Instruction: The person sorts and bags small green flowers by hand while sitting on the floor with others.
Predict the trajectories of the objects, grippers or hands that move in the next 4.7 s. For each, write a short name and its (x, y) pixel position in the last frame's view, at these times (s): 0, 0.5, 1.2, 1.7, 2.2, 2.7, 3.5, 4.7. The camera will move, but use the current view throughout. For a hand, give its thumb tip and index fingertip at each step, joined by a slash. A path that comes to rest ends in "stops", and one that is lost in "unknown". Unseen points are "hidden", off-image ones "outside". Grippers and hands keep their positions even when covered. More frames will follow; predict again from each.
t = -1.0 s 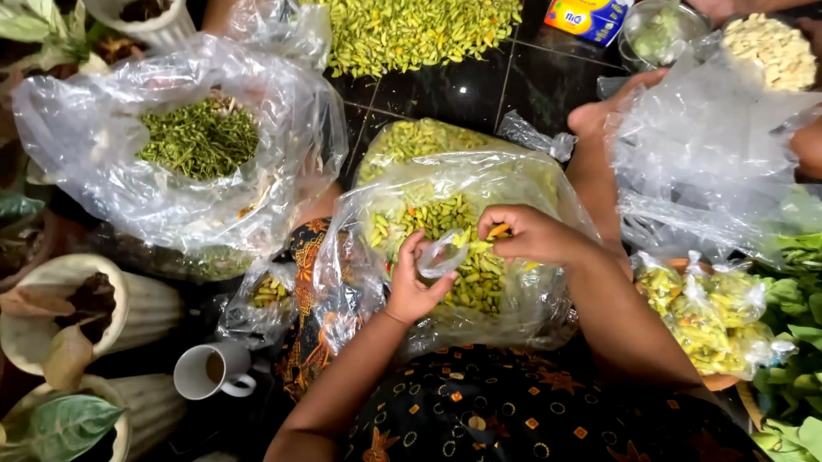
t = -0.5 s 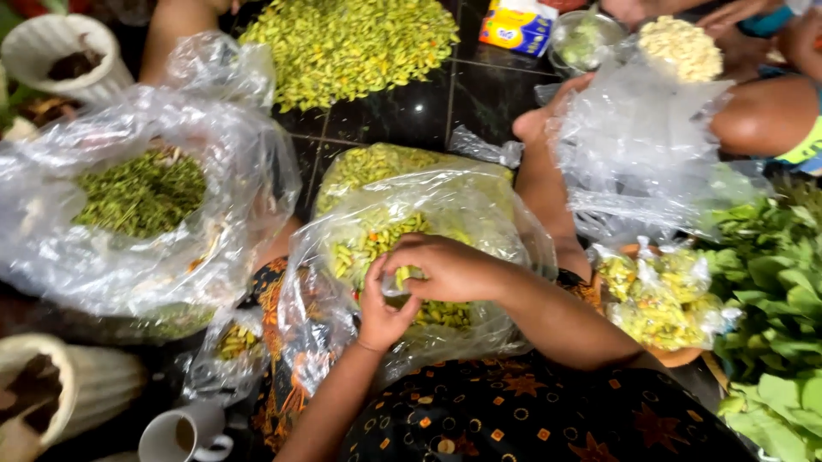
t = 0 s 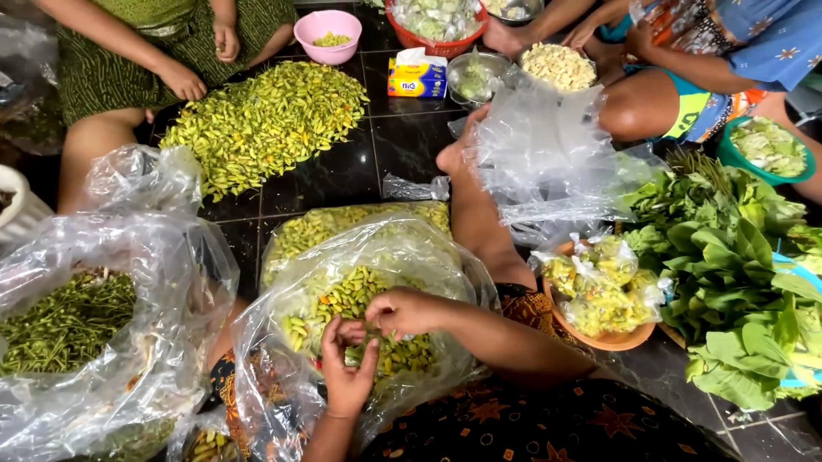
small clear plastic bag of green buds: (361, 344) (398, 331) (376, 339) (375, 351) (382, 347) (387, 342) (386, 351) (373, 349)
left hand: (377, 344)/(341, 312) (393, 343)/(385, 324) (361, 339)/(352, 325) (362, 345)/(354, 330) (391, 381)/(350, 352) (400, 354)/(400, 350) (383, 363)/(382, 349) (369, 340)/(374, 331)
right hand: (377, 323)/(372, 325) (418, 324)/(410, 321) (391, 331)/(370, 311) (399, 327)/(381, 304) (371, 366)/(371, 351) (369, 344)/(362, 345) (414, 342)/(408, 339) (381, 334)/(378, 333)

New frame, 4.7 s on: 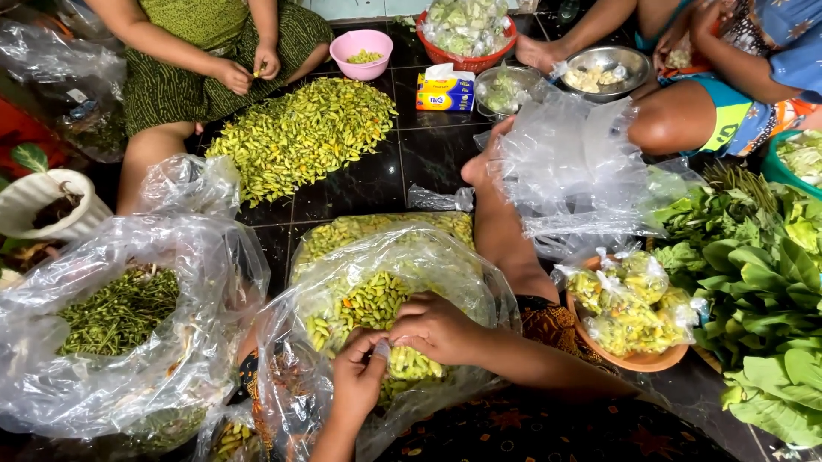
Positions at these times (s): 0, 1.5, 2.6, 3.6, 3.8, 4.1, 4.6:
small clear plastic bag of green buds: (389, 355) (396, 354) (432, 357) (624, 285) hidden hidden hidden
left hand: (386, 347)/(391, 339) (398, 358)/(404, 349) (438, 370)/(434, 340) (415, 369)/(415, 350) (413, 367)/(413, 349) stops
right hand: (397, 341)/(394, 340) (405, 348)/(403, 344) (447, 340)/(446, 331) (633, 274)/(636, 269) (602, 259)/(606, 254) (549, 265)/(546, 262) (537, 206)/(541, 198)

